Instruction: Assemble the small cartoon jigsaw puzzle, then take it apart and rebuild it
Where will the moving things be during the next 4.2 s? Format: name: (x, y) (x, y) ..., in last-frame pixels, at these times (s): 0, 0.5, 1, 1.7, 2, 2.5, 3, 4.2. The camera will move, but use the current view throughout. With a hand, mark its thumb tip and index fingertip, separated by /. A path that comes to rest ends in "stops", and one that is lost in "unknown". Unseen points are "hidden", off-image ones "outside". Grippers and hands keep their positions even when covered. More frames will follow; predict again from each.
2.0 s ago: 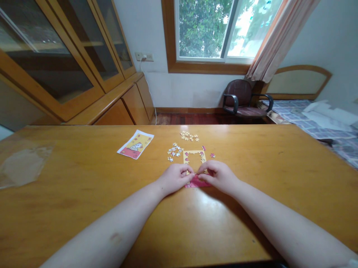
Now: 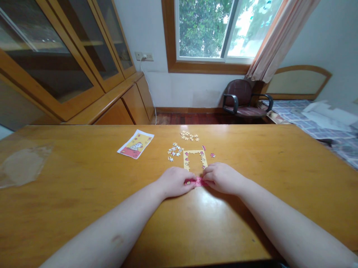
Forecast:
pink jigsaw piece: (204, 147) (204, 147) (204, 147) (204, 148) (210, 151) (213, 154) (217, 155) (195, 173)
left hand: (196, 185)/(197, 183) (196, 185)/(197, 183) (195, 186)/(197, 182) (194, 184)/(196, 181) (194, 182)/(196, 181) (193, 180)/(195, 180) (191, 177)/(195, 177) (193, 173)/(191, 174)

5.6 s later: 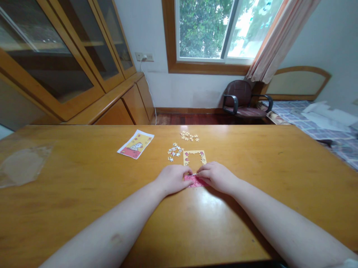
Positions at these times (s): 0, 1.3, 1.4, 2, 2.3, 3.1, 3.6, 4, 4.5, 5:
pink jigsaw piece: hidden hidden hidden (214, 164) (215, 164) (218, 165) (198, 172) (196, 174) (196, 174) (201, 175)
left hand: (193, 181)/(192, 176) (193, 183)/(196, 178) (194, 182)/(196, 177) (193, 180)/(194, 177) (193, 180)/(194, 177) (192, 180)/(194, 178) (195, 176)/(195, 177) (194, 174)/(192, 182) (195, 176)/(191, 184) (197, 186)/(202, 182)
right hand: (199, 178)/(196, 179) (202, 179)/(201, 179) (207, 170)/(207, 171) (216, 164)/(213, 164) (216, 166)/(217, 166) (220, 167)/(218, 166) (199, 174)/(200, 172) (200, 178)/(198, 178) (201, 178)/(197, 179) (206, 175)/(203, 177)

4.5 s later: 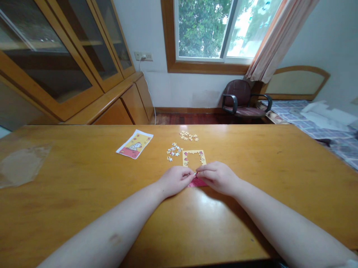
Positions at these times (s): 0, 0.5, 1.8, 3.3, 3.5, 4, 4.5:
left hand: (195, 176)/(190, 184) (197, 185)/(201, 181) (196, 188)/(202, 184) (173, 156)/(170, 147) (172, 155)/(170, 146) (169, 153)/(168, 147) (171, 153)/(171, 148)
right hand: (200, 177)/(197, 178) (205, 175)/(202, 177) (208, 174)/(203, 175) (206, 164)/(201, 164) stops

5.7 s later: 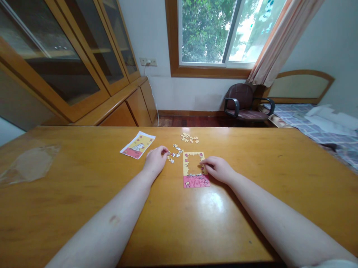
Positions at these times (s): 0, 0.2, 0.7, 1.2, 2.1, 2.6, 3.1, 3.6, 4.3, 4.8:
white patterned jigsaw piece: (168, 153) (177, 154) (193, 169) (195, 170) (194, 172) stops
left hand: (167, 153)/(168, 153) (176, 156)/(176, 155) (192, 170)/(192, 167) (189, 174)/(189, 175) (192, 182)/(191, 176) (192, 182)/(194, 175) (192, 182)/(194, 175) (192, 183)/(194, 175) (192, 179)/(193, 175) (179, 161)/(180, 151)
right hand: (205, 165)/(200, 165) (203, 166)/(200, 164) (197, 174)/(192, 173) (198, 173)/(196, 174) (198, 174)/(195, 176) (199, 175)/(196, 176) (202, 175)/(196, 176) (202, 176)/(196, 178) (202, 175)/(196, 177) (201, 173)/(196, 175)

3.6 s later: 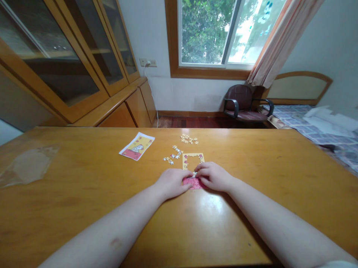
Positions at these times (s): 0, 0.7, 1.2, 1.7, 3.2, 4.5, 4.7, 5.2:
white patterned jigsaw piece: hidden hidden hidden (173, 158) (175, 162) (188, 180) (188, 180) (190, 176)
left hand: (191, 184)/(194, 177) (191, 181)/(192, 176) (178, 162)/(179, 152) (175, 160)/(175, 158) (177, 164)/(176, 163) (182, 180)/(184, 184) (181, 181)/(185, 185) (182, 180)/(187, 183)
right hand: (201, 178)/(195, 180) (201, 176)/(195, 178) (200, 175)/(195, 177) (200, 175)/(195, 177) (200, 175)/(195, 177) (198, 186)/(193, 184) (196, 191)/(191, 185) (197, 186)/(192, 182)

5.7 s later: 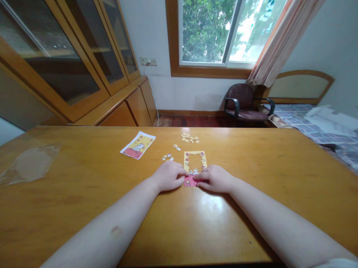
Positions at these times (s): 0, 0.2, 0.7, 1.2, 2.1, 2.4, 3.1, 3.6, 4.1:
left hand: (183, 177)/(190, 178) (183, 177)/(190, 177) (182, 173)/(188, 174) (183, 174)/(188, 175) (183, 173)/(189, 174) (183, 172)/(189, 172) (183, 173)/(189, 173) (183, 174)/(190, 174) (186, 174)/(188, 171)
right hand: (198, 184)/(193, 180) (198, 184)/(193, 181) (198, 177)/(195, 173) (197, 179)/(194, 174) (197, 178)/(194, 174) (197, 178)/(194, 173) (197, 178)/(194, 174) (197, 179)/(194, 174) (200, 167)/(200, 160)

